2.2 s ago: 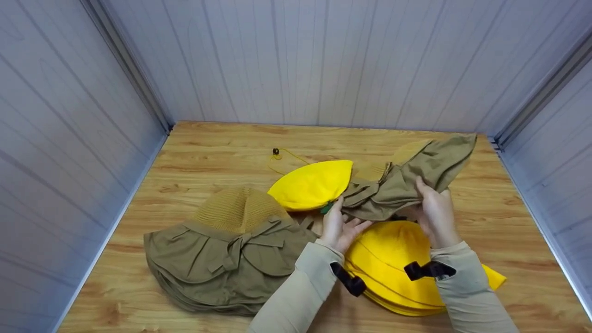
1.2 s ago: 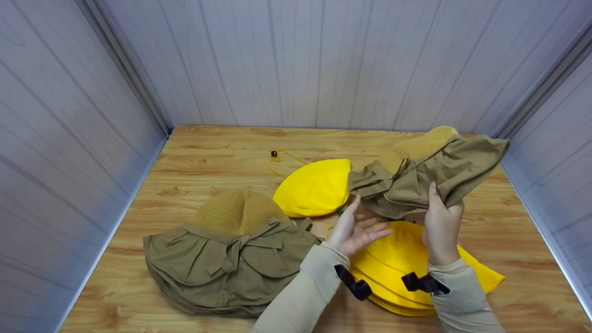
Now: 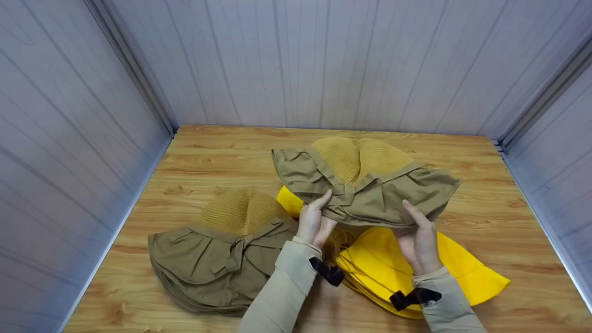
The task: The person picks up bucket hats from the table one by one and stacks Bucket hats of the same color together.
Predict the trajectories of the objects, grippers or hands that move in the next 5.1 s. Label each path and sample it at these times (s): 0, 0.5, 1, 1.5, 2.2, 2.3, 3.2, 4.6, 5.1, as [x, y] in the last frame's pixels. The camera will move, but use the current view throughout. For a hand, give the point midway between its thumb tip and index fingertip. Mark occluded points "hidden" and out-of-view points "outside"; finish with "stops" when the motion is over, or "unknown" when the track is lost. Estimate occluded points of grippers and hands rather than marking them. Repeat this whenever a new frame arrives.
khaki bucket hat with woven crown: [364, 182] [354, 185] [350, 188] [343, 195] [318, 207] [310, 207] [243, 227] [241, 239] [241, 242]
yellow bucket hat with green sprout: [290, 200] [290, 200] [290, 200] [290, 200] [290, 200] [290, 200] [290, 200] [290, 200] [320, 189]
left hand: [325, 181] [315, 180] [311, 183] [294, 188] [244, 192] [234, 194] [160, 211] [272, 224] [277, 231]
right hand: [403, 194] [416, 182] [410, 183] [405, 185] [386, 185] [380, 189] [316, 233] [357, 189] [338, 196]

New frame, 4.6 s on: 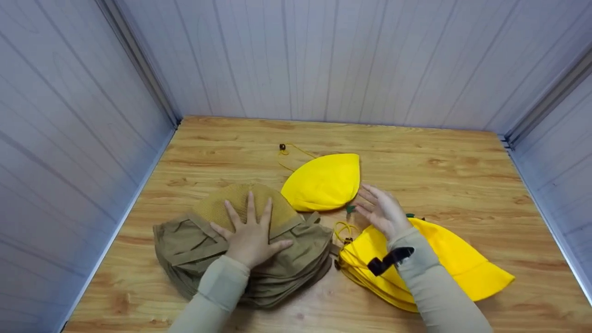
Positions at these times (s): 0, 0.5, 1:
right hand: [362, 183] [342, 190] [346, 182]

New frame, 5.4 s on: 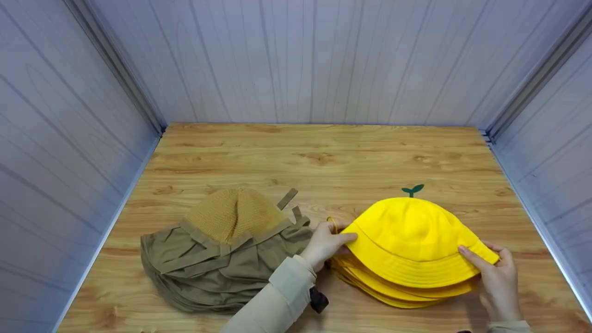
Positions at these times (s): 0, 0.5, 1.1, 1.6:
yellow bucket hat with green sprout: [414, 241] [411, 255] [406, 255] [405, 255]
left hand: [356, 230] [354, 240] [352, 240] [384, 269]
right hand: [469, 242] [460, 250] [433, 244] [402, 240]

